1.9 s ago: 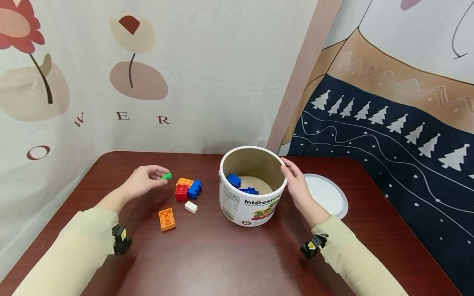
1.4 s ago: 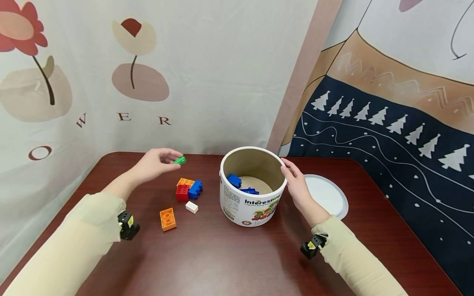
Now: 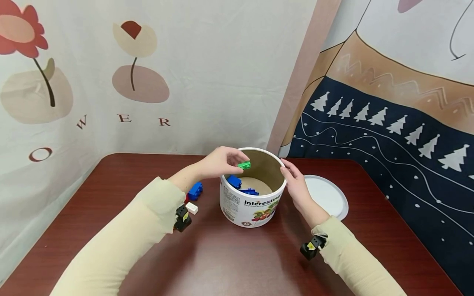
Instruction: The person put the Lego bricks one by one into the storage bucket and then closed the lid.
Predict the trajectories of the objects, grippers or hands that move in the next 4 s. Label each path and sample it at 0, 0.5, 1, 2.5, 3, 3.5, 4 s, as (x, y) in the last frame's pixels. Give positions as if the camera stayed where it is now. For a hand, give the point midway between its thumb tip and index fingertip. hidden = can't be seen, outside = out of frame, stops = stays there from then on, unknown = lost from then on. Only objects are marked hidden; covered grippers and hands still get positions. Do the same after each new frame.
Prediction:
small green Lego brick: (244, 165) (244, 177) (244, 190) stops
wide orange Lego brick: (168, 221) (168, 221) (168, 221) (167, 220) (168, 220) (170, 218) (173, 206)
left hand: (239, 167) (240, 168) (204, 170) (163, 218) (161, 219) (160, 218) (162, 205)

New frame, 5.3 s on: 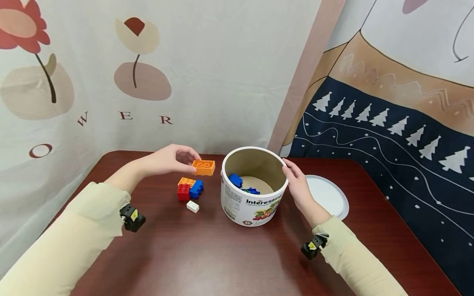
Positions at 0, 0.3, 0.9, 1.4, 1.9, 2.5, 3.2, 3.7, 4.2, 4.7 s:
wide orange Lego brick: (204, 168) (218, 166) (240, 167) (247, 169) hidden hidden hidden hidden hidden hidden
red Lego brick: (184, 192) (184, 192) (184, 192) (184, 192) (184, 192) (184, 192) (183, 194) (180, 190) (176, 174) (187, 163)
left hand: (191, 167) (206, 165) (228, 166) (235, 166) (211, 164) (181, 178) (176, 195) (173, 190) (169, 174) (180, 165)

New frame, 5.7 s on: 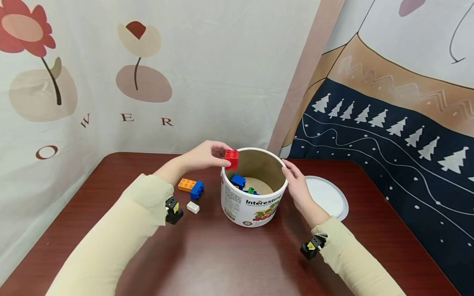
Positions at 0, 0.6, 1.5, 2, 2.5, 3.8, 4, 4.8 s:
red Lego brick: (232, 160) (241, 164) (265, 184) stops
light orange Lego brick: (187, 185) (187, 185) (187, 185) (187, 185) (186, 186) (180, 169) (181, 166) (200, 152)
left hand: (225, 159) (233, 162) (190, 163) (184, 178) (180, 187) (174, 170) (174, 167) (194, 154)

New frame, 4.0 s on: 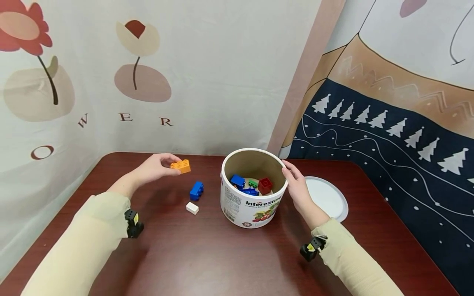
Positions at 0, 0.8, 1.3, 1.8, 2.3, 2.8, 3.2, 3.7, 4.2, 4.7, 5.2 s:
light orange Lego brick: (181, 167) (200, 153) (225, 153) (243, 159) (242, 167) (264, 193) stops
blue Lego brick: (196, 191) (196, 191) (196, 191) (196, 191) (196, 191) (196, 191) (196, 191) (196, 191) (197, 189) (196, 189) (191, 178)
left hand: (174, 168) (194, 155) (219, 155) (236, 160) (240, 162) (226, 156) (203, 165) (189, 180) (190, 188) (190, 190) (184, 178)

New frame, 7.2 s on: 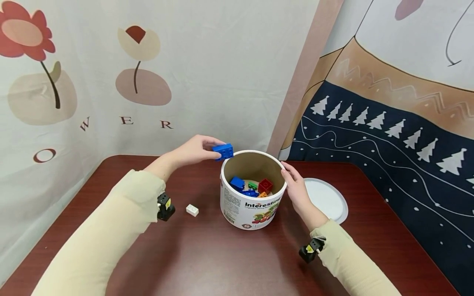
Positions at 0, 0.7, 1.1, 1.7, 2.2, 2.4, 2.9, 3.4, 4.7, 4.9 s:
blue Lego brick: (223, 152) (250, 163) hidden hidden hidden hidden hidden hidden hidden hidden
small white Lego brick: (192, 210) (192, 210) (192, 210) (192, 210) (192, 210) (192, 210) (192, 210) (192, 211) (194, 172) (197, 166)
left hand: (217, 150) (243, 162) (244, 160) (212, 166) (194, 188) (190, 197) (188, 209) (185, 212) (186, 174) (190, 168)

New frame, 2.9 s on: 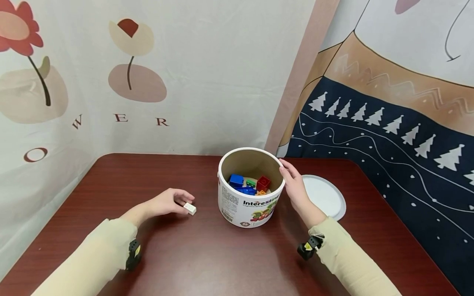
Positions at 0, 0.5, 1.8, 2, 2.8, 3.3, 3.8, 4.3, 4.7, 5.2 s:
small white Lego brick: (190, 209) (189, 210) (190, 171) (194, 165) (222, 158) (235, 164) (251, 178) (267, 193) (267, 193) hidden
left hand: (185, 208) (182, 212) (183, 173) (187, 167) (215, 160) (227, 164) (231, 163) (226, 161) (246, 157) (295, 164)

